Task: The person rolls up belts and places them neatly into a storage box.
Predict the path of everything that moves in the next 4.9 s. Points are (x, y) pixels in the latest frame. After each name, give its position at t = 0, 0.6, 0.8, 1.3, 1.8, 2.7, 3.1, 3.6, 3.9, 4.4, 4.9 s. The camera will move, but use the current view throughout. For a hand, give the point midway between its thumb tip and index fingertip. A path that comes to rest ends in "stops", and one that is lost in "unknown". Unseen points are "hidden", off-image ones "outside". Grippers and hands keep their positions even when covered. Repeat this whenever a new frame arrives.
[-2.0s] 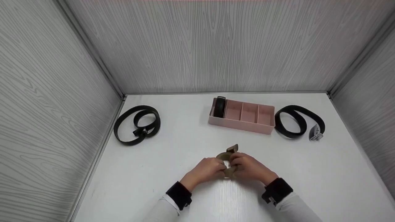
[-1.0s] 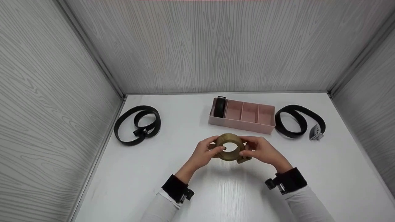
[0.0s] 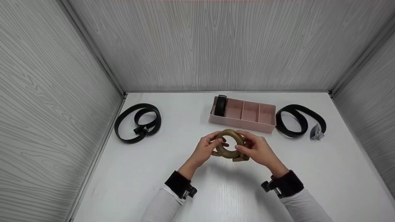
olive tan belt: (230, 144) (238, 138) (236, 135) (239, 118) (239, 106) (236, 112) (237, 113) (237, 109) stops
left hand: (222, 133) (209, 121) (209, 118) (211, 124) (213, 129) (213, 130) (213, 129) (213, 129) (212, 126) (213, 124) (222, 142)
right hand: (232, 137) (238, 129) (237, 126) (241, 110) (240, 100) (234, 107) (242, 111) (252, 128) (251, 125) (264, 121) (278, 139)

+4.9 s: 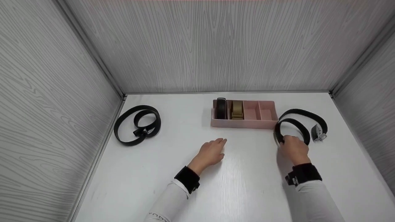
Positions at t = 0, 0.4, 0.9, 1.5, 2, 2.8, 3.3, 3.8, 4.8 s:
black belt with large silver buckle: (299, 126) (283, 140) (271, 143) (247, 144) (246, 145) (244, 146) (245, 145) (245, 145) (241, 144)
left hand: (222, 143) (232, 153) (232, 154) (216, 157) (223, 164) (218, 170) (219, 149) (220, 157) (193, 147)
right hand: (279, 140) (255, 155) (239, 159) (262, 142) (245, 152) (251, 146) (240, 157) (234, 163) (295, 143)

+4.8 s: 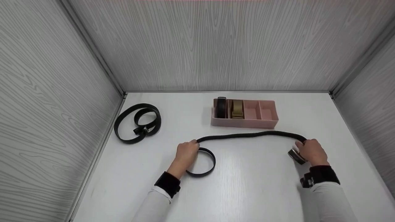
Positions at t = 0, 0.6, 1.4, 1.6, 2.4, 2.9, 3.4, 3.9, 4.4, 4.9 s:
black belt with large silver buckle: (241, 143) (242, 142) (242, 145) (248, 142) (247, 139) (255, 140) (258, 141) (263, 140) (270, 147) (272, 147)
left hand: (194, 145) (206, 148) (200, 147) (196, 145) (200, 146) (207, 146) (203, 148) (201, 148) (201, 147) (229, 154)
right hand: (295, 143) (283, 134) (287, 141) (301, 144) unknown

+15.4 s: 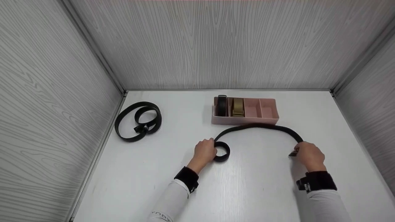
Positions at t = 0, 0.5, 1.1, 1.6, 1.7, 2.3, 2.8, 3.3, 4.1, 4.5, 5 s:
black belt with large silver buckle: (252, 138) (252, 138) (251, 139) (250, 140) (250, 140) (249, 142) (248, 143) (248, 145) (246, 146) stops
left hand: (210, 145) (212, 146) (214, 148) (216, 148) (217, 147) (217, 147) (220, 149) (219, 148) (220, 147) stops

